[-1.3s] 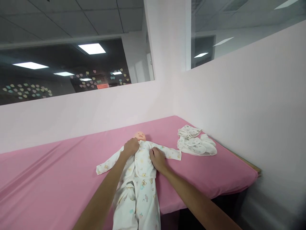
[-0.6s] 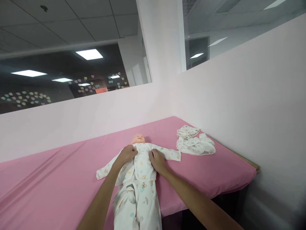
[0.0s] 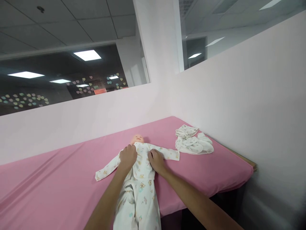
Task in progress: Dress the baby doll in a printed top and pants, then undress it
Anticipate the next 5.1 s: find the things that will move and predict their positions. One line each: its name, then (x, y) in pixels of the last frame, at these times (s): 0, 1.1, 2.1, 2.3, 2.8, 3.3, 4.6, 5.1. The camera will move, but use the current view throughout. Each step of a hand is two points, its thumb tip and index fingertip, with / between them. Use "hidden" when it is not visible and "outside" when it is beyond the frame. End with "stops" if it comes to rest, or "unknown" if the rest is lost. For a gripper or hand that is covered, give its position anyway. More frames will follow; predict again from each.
printed baby top: (141, 162) (141, 163) (141, 163) (142, 164) (142, 164) (141, 162) (155, 156) (156, 155)
left hand: (132, 151)/(133, 151) (141, 152)/(144, 149) (134, 162)/(134, 163) (134, 161)/(132, 164) (133, 160)/(133, 162) (132, 158)/(131, 159) (137, 152)/(132, 152) (110, 156)/(110, 157)
right hand: (149, 151)/(151, 157) (146, 148)/(148, 154) (144, 152)/(148, 156) (144, 152)/(148, 157) (144, 152)/(147, 156) (144, 152)/(147, 157) (165, 140)/(165, 143) (168, 142)/(166, 143)

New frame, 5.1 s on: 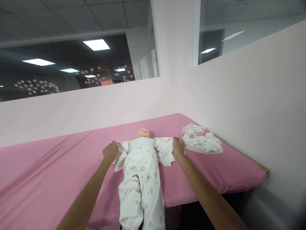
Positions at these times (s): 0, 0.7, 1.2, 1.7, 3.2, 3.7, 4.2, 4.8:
printed baby top: (162, 150) (162, 147) (125, 161) (124, 161) (123, 165) (167, 152) (169, 152) (166, 155)
left hand: (117, 147)/(117, 147) (124, 149)/(123, 149) (116, 150)/(117, 148) (112, 150)/(114, 153) (117, 156)/(117, 157) (121, 152)/(122, 157) (152, 145)/(155, 143) (160, 147)/(158, 145)
right hand: (175, 138)/(173, 140) (127, 151)/(128, 145) (129, 152)/(128, 140) (133, 142)/(133, 136) (123, 151)/(125, 144) (178, 144)/(182, 148) (183, 139)/(181, 140) (168, 143)/(172, 142)

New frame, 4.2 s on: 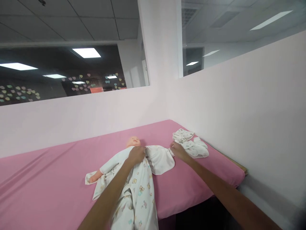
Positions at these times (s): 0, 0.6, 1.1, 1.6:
left hand: (142, 153)/(146, 151) (151, 154)/(149, 152) (159, 156)/(158, 149) (156, 149)/(155, 144)
right hand: (173, 145)/(171, 146) (158, 150)/(162, 148) (165, 149)/(167, 149) (167, 147)/(168, 149)

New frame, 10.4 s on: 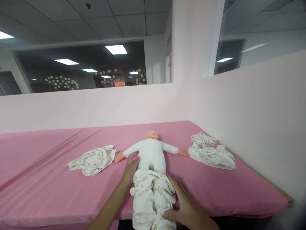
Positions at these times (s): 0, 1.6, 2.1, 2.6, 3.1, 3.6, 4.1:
printed baby pants: (153, 197) (156, 205) (158, 222) (158, 219) (158, 197) (161, 213) (166, 223)
right hand: (170, 219)/(166, 174) (170, 206)/(164, 180) unknown

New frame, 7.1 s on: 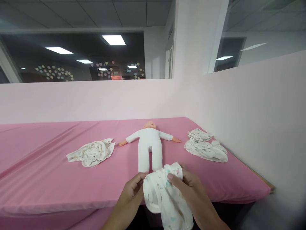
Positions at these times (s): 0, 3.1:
printed baby pants: (168, 195) (61, 181)
white patterned baby garment: (207, 150) (195, 138)
right hand: (170, 171)/(172, 180) (187, 121)/(186, 122)

